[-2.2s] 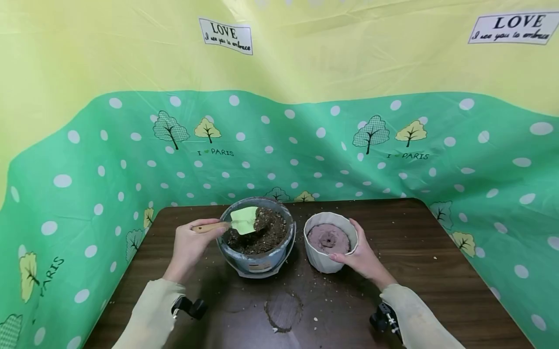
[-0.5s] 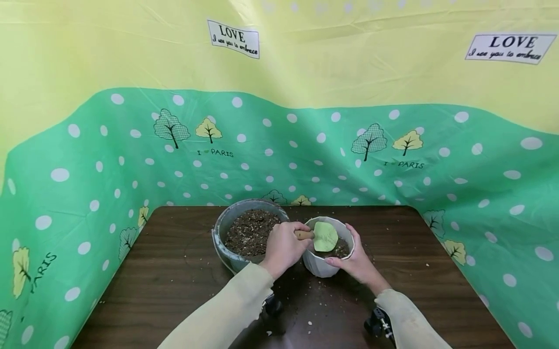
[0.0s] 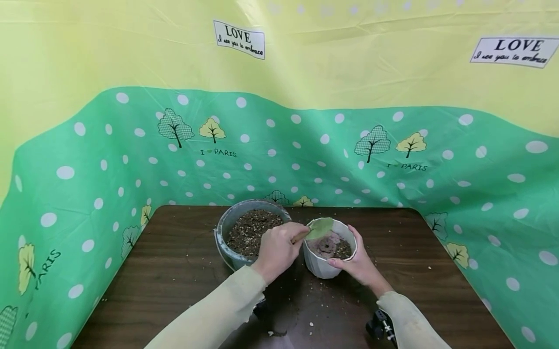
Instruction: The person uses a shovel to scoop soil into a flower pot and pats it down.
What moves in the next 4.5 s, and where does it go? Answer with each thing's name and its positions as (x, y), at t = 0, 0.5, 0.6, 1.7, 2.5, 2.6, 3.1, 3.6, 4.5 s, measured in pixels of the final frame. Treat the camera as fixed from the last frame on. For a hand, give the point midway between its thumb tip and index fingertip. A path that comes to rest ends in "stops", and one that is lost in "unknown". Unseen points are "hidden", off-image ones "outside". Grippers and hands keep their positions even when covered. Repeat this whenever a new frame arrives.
small green shovel with wooden handle: (311, 232) (276, 210) (267, 207) (233, 221) (243, 230) (242, 230) (235, 226) (242, 219) (293, 218)
left hand: (316, 234) (278, 214) (270, 211) (232, 222) (246, 230) (244, 230) (235, 226) (241, 220) (293, 218)

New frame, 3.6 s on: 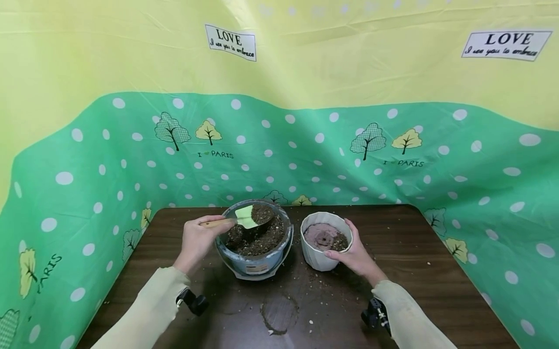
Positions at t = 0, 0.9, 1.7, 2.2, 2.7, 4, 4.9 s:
small green shovel with wooden handle: (238, 219) (289, 217) (306, 222) (299, 219) (284, 211) (227, 212) (228, 229)
left hand: (237, 220) (289, 217) (310, 222) (302, 221) (287, 213) (228, 216) (227, 231)

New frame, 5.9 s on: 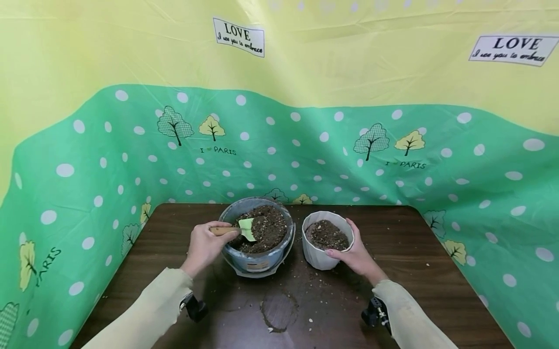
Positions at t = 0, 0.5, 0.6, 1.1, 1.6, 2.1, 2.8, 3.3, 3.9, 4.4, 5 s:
small green shovel with wooden handle: (241, 230) (236, 227) (236, 226) (243, 220) (269, 215) (289, 219) (298, 222) (296, 221) (307, 224) (307, 224) (311, 226)
left hand: (243, 230) (236, 227) (235, 226) (241, 220) (267, 216) (289, 219) (301, 222) (300, 222) (312, 225) (314, 226) (315, 229)

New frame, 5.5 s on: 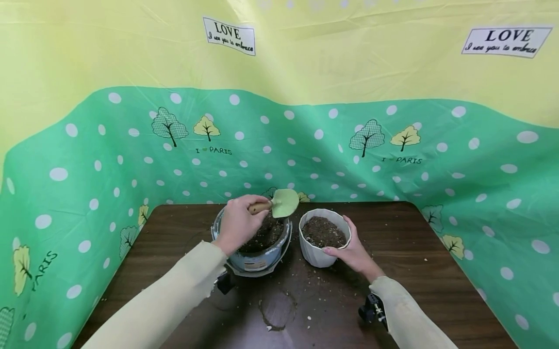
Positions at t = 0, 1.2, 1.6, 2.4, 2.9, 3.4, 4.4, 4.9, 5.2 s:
small green shovel with wooden handle: (273, 205) (239, 205) (241, 206) (232, 227) (236, 229) (236, 230) (235, 225) (241, 219) (254, 216)
left hand: (276, 206) (240, 205) (240, 207) (234, 226) (240, 228) (240, 230) (234, 225) (238, 221) (252, 218)

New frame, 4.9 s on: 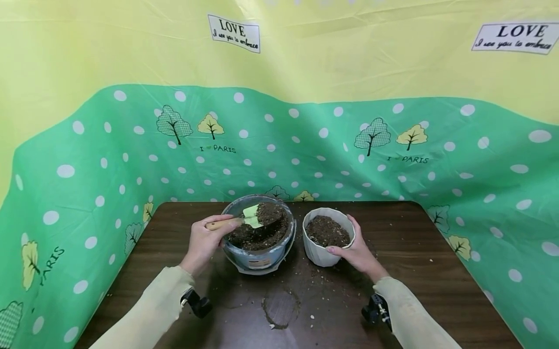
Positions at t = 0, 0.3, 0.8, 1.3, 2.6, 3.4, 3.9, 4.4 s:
small green shovel with wooden handle: (245, 218) (258, 215) (283, 215) (303, 214) (308, 218) (308, 219) (299, 214) (279, 203)
left hand: (242, 220) (255, 217) (282, 215) (303, 213) (312, 217) (314, 218) (303, 213) (281, 204)

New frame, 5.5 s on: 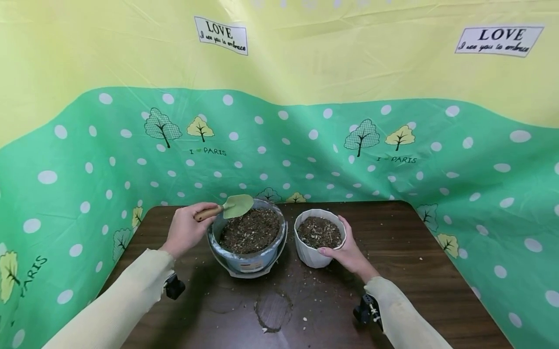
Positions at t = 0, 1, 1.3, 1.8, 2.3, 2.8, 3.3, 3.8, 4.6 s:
small green shovel with wooden handle: (224, 207) (230, 232) (231, 232) (236, 231) (235, 229) (231, 226) (233, 224) (239, 220) (275, 213)
left hand: (224, 212) (233, 232) (234, 231) (239, 230) (240, 228) (232, 225) (230, 223) (237, 220) (273, 214)

